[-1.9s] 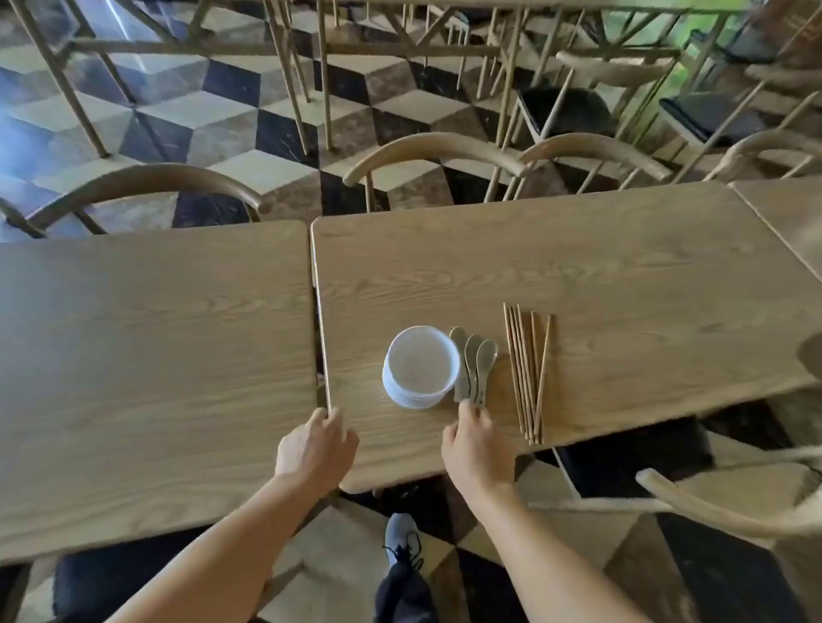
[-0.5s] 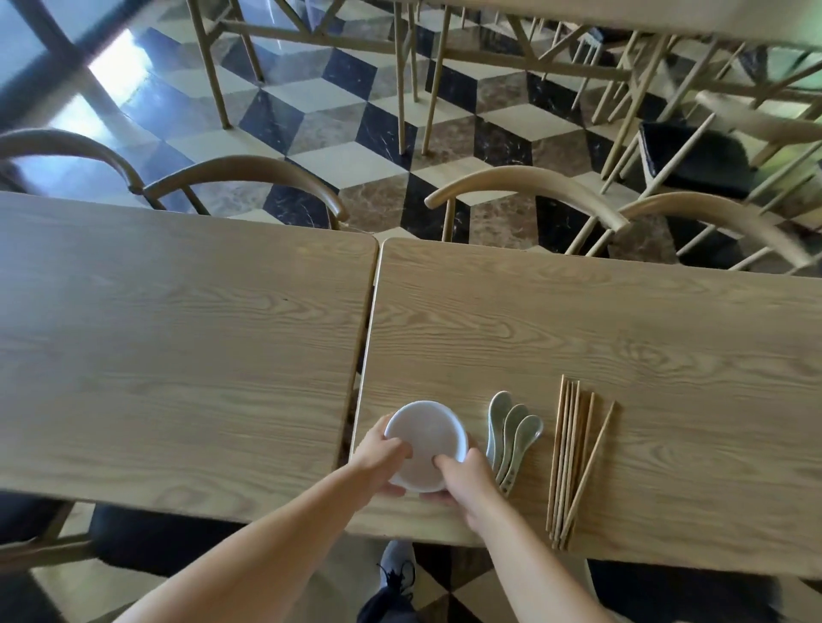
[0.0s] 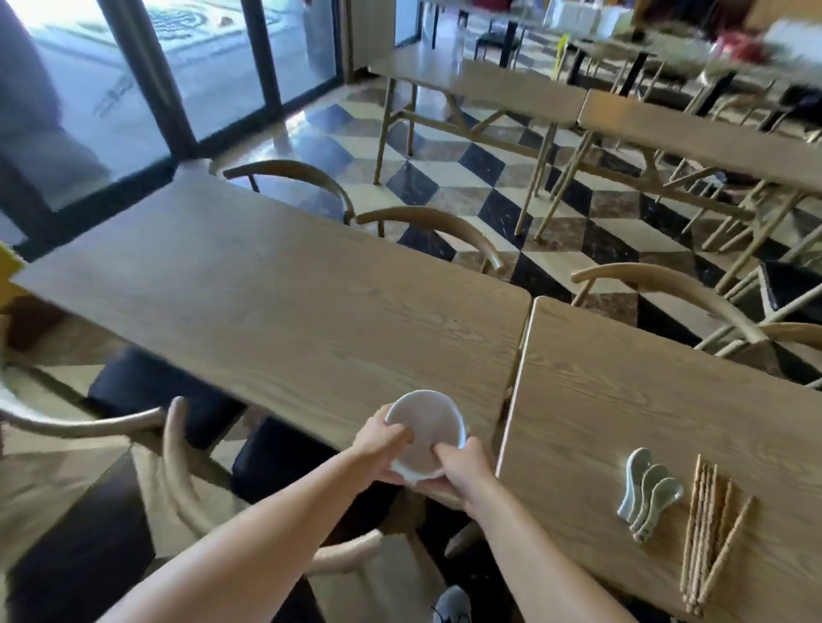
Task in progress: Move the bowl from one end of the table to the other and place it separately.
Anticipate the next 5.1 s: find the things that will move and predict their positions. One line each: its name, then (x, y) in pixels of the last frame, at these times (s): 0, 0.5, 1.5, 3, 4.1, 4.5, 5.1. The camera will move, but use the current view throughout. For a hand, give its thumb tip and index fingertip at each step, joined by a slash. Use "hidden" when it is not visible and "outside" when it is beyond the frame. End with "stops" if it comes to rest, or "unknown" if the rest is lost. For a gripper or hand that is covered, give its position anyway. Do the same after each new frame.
white bowl: (425, 433) (200, 454) (205, 358) (267, 261) (265, 255) (260, 245) (310, 330)
left hand: (410, 435)/(410, 412) (171, 470)/(183, 438) (173, 363)/(199, 350) (249, 261)/(266, 257) (257, 317)/(241, 297) (263, 318)/(244, 299) (263, 319)/(246, 301)
right hand: (433, 450)/(442, 440) (215, 467)/(219, 437) (213, 370)/(224, 357) (269, 267)/(279, 268) (289, 256)/(292, 262) (283, 255)/(283, 251) (333, 346)/(334, 339)

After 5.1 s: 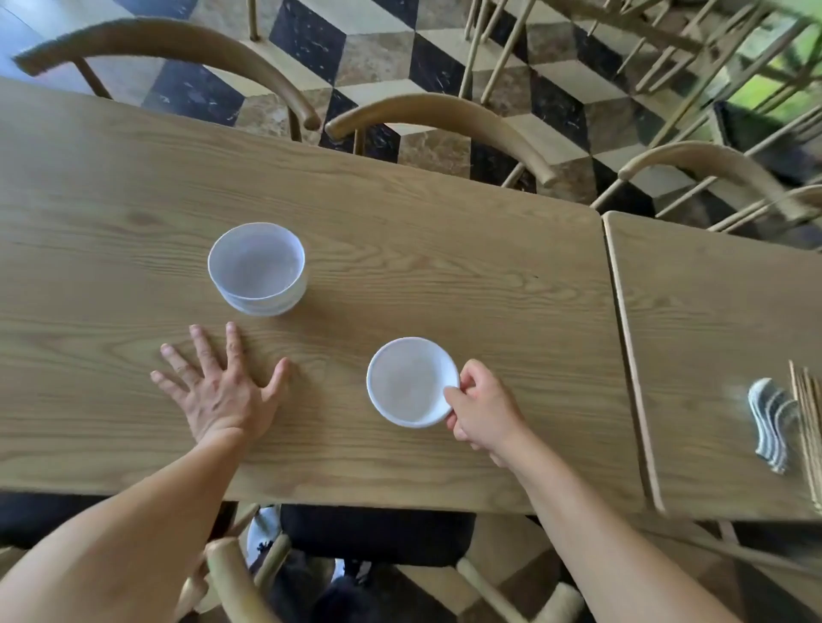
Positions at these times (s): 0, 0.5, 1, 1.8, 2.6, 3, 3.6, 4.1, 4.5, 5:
white bowl: (412, 382) (409, 430) stops
white bowl: (257, 263) (257, 263) (257, 263) (257, 263) (248, 259) (261, 205) (399, 190) (415, 178) stops
right hand: (454, 393)/(463, 388) (450, 435)/(459, 435) (451, 439)/(461, 440) (456, 415)/(469, 430) (305, 270)/(304, 284) (319, 235)/(317, 245) (428, 225)/(415, 224) (432, 223)/(415, 215) stops

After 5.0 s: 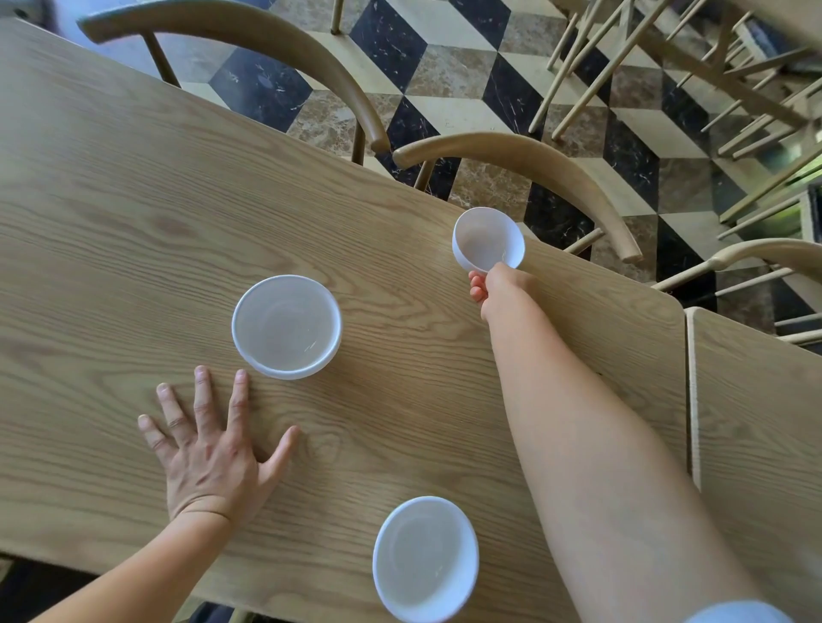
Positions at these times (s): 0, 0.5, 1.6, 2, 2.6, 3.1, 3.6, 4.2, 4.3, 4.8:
white bowl: (286, 326) (286, 326) (298, 322) (302, 350) (154, 445) (4, 430) outside outside outside outside
left hand: (295, 433)/(238, 379) (295, 432)/(237, 379) (297, 426)/(241, 376) (294, 427)/(239, 371) (49, 431)/(35, 355) outside outside outside stops
right hand: (495, 284)/(479, 278) (503, 288)/(489, 279) (339, 334)/(341, 343) (341, 390)/(351, 394) (191, 487)/(189, 496) (42, 463)/(36, 473) (26, 462)/(17, 464) outside outside outside

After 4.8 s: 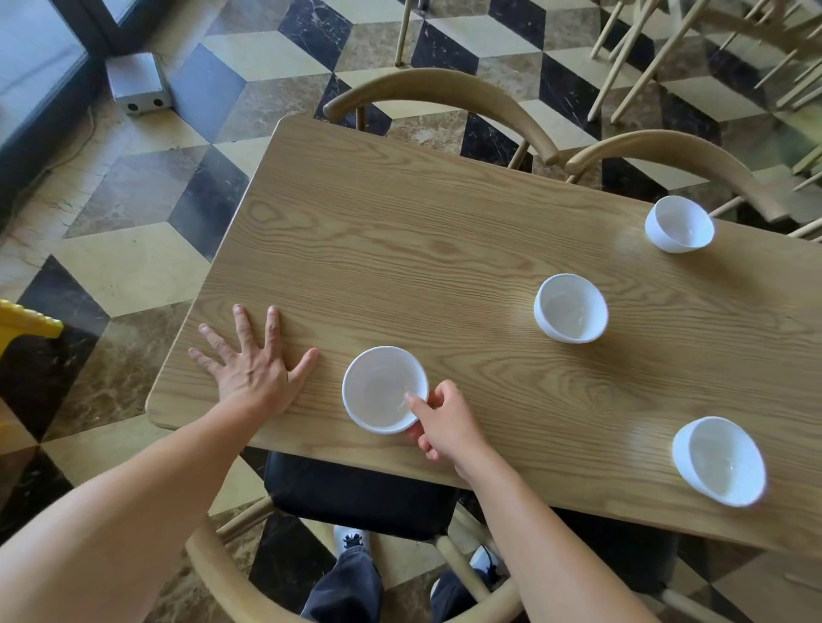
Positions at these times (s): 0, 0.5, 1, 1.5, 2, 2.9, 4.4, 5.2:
white bowl: (570, 308) (570, 308) (571, 304) (534, 258) (476, 199) (431, 165) stops
left hand: (314, 346)/(268, 311) (368, 298)/(330, 264) (367, 298)/(328, 266) (368, 296)/(329, 264) (367, 296)/(329, 263) (366, 295)/(328, 266) (656, 484)/(643, 454) outside
right hand: (409, 394)/(426, 407) (591, 335)/(584, 358) (583, 342)/(573, 339) (548, 293)/(540, 290) (489, 230)/(483, 225) (440, 181)/(432, 192) outside outside

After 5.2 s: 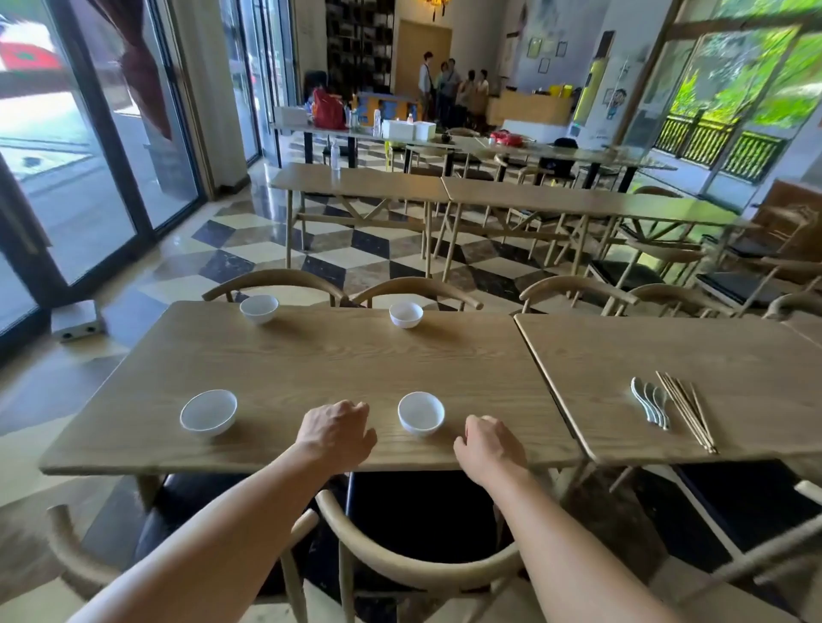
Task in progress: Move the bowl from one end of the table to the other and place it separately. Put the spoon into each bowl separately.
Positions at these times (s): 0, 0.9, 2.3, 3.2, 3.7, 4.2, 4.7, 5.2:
bunch of ceramic soup spoons: (650, 402) (650, 402) (650, 402) (650, 400) (649, 395) (634, 432) (573, 491) (480, 449)
ceramic soup spoon: hidden hidden hidden hidden hidden hidden (557, 461) (481, 425)
left hand: (375, 424)/(360, 416) (580, 465)/(555, 456) (655, 398)/(651, 395) (663, 413)/(672, 410) (659, 407)/(664, 409) (653, 434)/(658, 434) (591, 499)/(595, 503) (493, 459)/(499, 459)
right hand: (461, 432)/(468, 436) (650, 475)/(657, 478) (671, 401)/(673, 404) (657, 402)/(654, 404) (659, 400)/(654, 397) (641, 438)/(642, 438) (606, 455)/(611, 464) (524, 418)/(533, 418)

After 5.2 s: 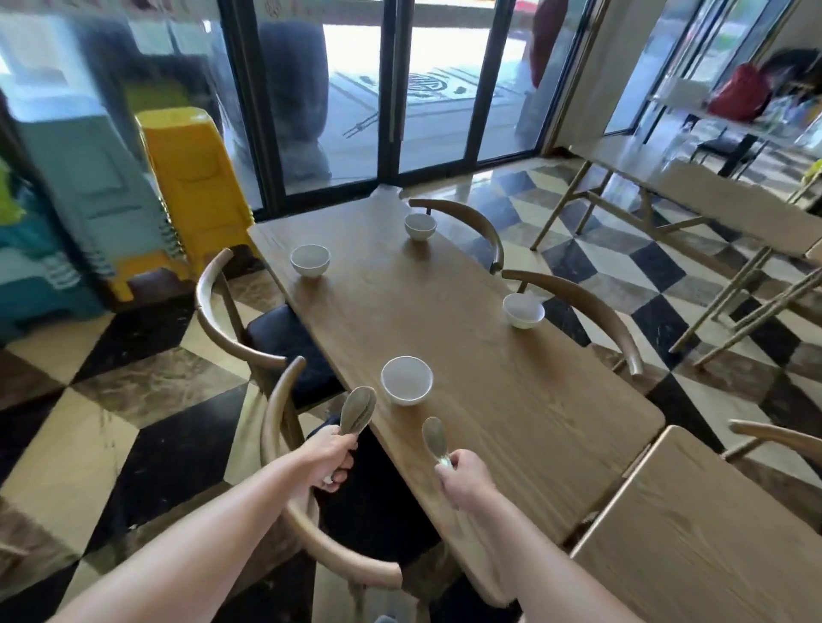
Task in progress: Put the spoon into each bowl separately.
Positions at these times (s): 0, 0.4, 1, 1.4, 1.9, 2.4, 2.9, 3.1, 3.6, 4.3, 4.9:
bunch of ceramic soup spoons: (352, 424) (367, 386) (366, 358) (368, 361) (372, 362) (424, 389) (448, 410) (444, 402) (430, 371) (461, 330) (478, 326)
ceramic soup spoon: (437, 444) (431, 394) (412, 382) stops
ceramic soup spoon: hidden hidden hidden hidden hidden hidden hidden hidden (483, 393) (522, 346) (529, 312)
left hand: (349, 443)/(348, 446) (370, 397)/(364, 410) (364, 372)/(355, 375) (364, 370)/(354, 375) (371, 374)/(361, 378) (416, 415)/(417, 418) (443, 441)/(455, 444) (446, 426)/(445, 432) (422, 390)/(421, 388) (461, 342)/(453, 350) (477, 336)/(468, 345)
right hand: (441, 466)/(444, 475) (437, 406)/(444, 412) (418, 391)/(428, 399) (417, 390)/(429, 401) (420, 390)/(431, 401) (415, 395)/(420, 407) (435, 417)/(439, 433) (438, 414)/(442, 422) (478, 400)/(473, 405) (528, 351)/(538, 361) (535, 314)/(543, 325)

